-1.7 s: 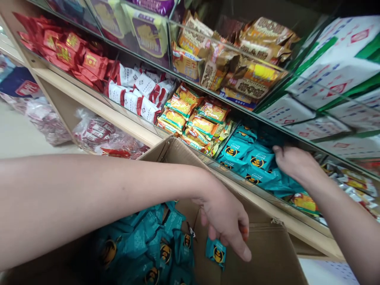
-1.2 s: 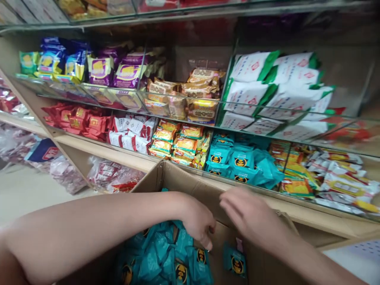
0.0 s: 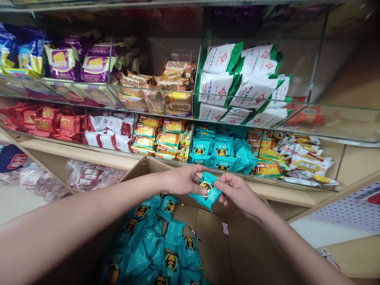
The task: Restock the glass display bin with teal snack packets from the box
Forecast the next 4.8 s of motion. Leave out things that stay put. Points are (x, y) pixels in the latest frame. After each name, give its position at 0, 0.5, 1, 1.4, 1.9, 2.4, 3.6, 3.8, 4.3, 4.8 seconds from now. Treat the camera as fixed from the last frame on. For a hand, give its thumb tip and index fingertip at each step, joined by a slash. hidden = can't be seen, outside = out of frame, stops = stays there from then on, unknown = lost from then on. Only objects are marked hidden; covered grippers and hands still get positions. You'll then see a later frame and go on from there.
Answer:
teal snack packet: (207, 191) (214, 179) (212, 177) (213, 172) (228, 134) (222, 135) hidden hidden hidden hidden
teal snack packet: (190, 250) (190, 250) (190, 250) (190, 250) (190, 250) (190, 250) (187, 245) (192, 233) (209, 193) (213, 176)
left hand: (210, 194)/(213, 173) (219, 185)/(214, 171) (219, 175)/(213, 170) (218, 169)/(207, 167) (218, 171)/(213, 173) (214, 224)/(217, 214) (197, 220)/(202, 204) (194, 220)/(200, 204) (210, 195)/(214, 187) (215, 171)/(209, 166)
right hand: (215, 181)/(220, 187) (223, 177)/(221, 181) (223, 181)/(223, 173) (229, 176)/(230, 172) (232, 145)/(230, 142) (227, 136)/(226, 136) (188, 263)/(180, 243) (189, 282)/(191, 265) (215, 184)/(220, 184) (217, 179)/(219, 178)

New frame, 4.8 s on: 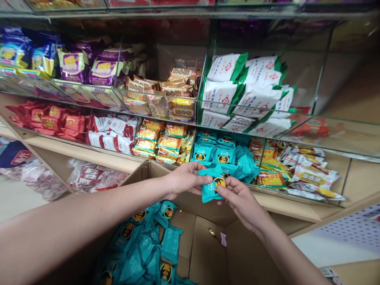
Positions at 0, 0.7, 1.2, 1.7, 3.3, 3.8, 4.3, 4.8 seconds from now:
teal snack packet: (214, 184) (248, 147) hidden hidden hidden hidden hidden hidden
left hand: (216, 179)/(209, 173) (216, 156)/(222, 150) (226, 143)/(224, 141) (224, 142)/(222, 142) (229, 155)/(223, 141) (228, 144)/(229, 137) (233, 147)/(233, 142) (242, 151)/(232, 139)
right hand: (218, 187)/(220, 186) (253, 162)/(252, 150) (245, 148)/(240, 148) (244, 153)/(241, 153) unknown

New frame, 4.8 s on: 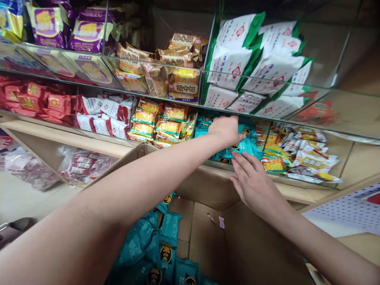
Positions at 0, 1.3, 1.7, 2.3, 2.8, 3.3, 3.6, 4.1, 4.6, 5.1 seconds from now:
bunch of teal snack packets: hidden (220, 156) (212, 163) (210, 165) (209, 168) (212, 169) (212, 175) (207, 183) (204, 185) (202, 188)
left hand: (246, 134)/(235, 123) (221, 139)/(210, 139) (217, 147)/(206, 141) (216, 150)/(206, 144) (215, 152)/(206, 146) (217, 148)/(215, 150) (222, 141)/(229, 164) (224, 153)/(221, 171) (224, 156)/(220, 174) (226, 160)/(222, 176)
right hand: (232, 175)/(232, 160) (218, 188)/(210, 173) (234, 131)/(231, 132) (235, 121)/(230, 120) (247, 133)/(243, 136) (257, 159)/(249, 145) (240, 177)/(223, 155) (225, 127)/(230, 118) (222, 121)/(225, 118) (212, 119)/(214, 116)

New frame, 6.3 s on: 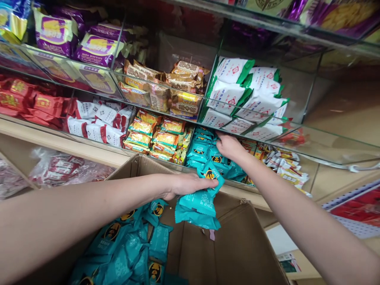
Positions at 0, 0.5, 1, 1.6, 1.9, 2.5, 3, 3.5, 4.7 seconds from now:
bunch of teal snack packets: (197, 207) (197, 209) (195, 211) (197, 205) (199, 205) (196, 209) (201, 217) (202, 219) (197, 222)
teal snack packet: hidden hidden hidden hidden (230, 168) (232, 169) (222, 186) (239, 146) hidden
teal snack packet: (211, 177) (211, 177) (210, 180) (209, 176) (210, 176) (208, 180) (204, 180) (215, 186) (216, 190)
left hand: (223, 182)/(218, 195) (223, 185)/(218, 197) (222, 187)/(217, 199) (220, 180)/(216, 195) (222, 181)/(218, 194) (219, 187)/(214, 194) (225, 192)/(221, 195) (228, 197)/(224, 204) (227, 200)/(217, 211)

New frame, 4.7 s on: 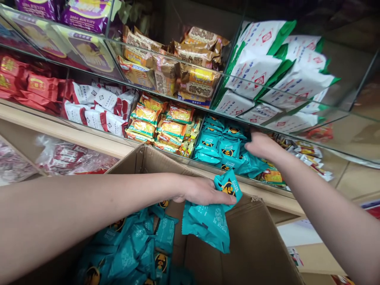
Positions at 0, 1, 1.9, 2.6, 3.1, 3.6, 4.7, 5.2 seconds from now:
bunch of teal snack packets: (207, 222) (204, 223) (214, 216) (212, 224) (211, 222) (208, 224) (206, 227) (205, 229)
teal snack packet: (229, 187) (227, 191) (238, 177) (243, 131) hidden hidden hidden hidden
left hand: (245, 200)/(229, 210) (242, 206)/(224, 211) (244, 190)/(238, 192) (238, 206)/(229, 209) (236, 205)/(227, 209) (235, 209)/(226, 210) (234, 214)/(224, 213) (232, 217)/(224, 218)
right hand: (245, 144)/(243, 132) (241, 124)/(237, 117) (241, 184)/(238, 176) (244, 125)/(254, 122) (230, 120)/(229, 122) unknown

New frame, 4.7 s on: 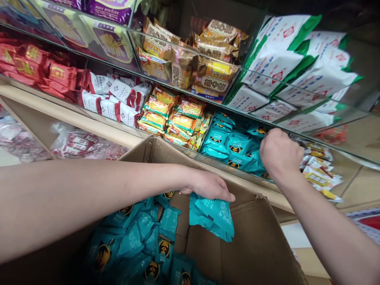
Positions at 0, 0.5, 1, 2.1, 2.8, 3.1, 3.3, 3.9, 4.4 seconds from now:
bunch of teal snack packets: (212, 215) (210, 217) (209, 215) (213, 211) (218, 193) (216, 213) (224, 207) (223, 198) (219, 206)
teal snack packet: hidden hidden hidden hidden (248, 185) (250, 189) (250, 177) (248, 148) (241, 133)
left hand: (240, 204)/(230, 204) (237, 207)/(229, 209) (235, 201)/(228, 207) (241, 194)/(231, 198) (239, 177)/(236, 161) (256, 191)/(248, 196) (259, 180)/(250, 188) (253, 175)/(242, 171) (249, 185)/(242, 184)
right hand: (268, 137)/(266, 135) (255, 122)/(248, 120) (258, 124)/(250, 122) (251, 127)/(245, 124) (261, 181)/(254, 170) (261, 188)/(255, 174) (255, 192)/(263, 175) (254, 160)/(257, 155) (240, 138)/(248, 137)

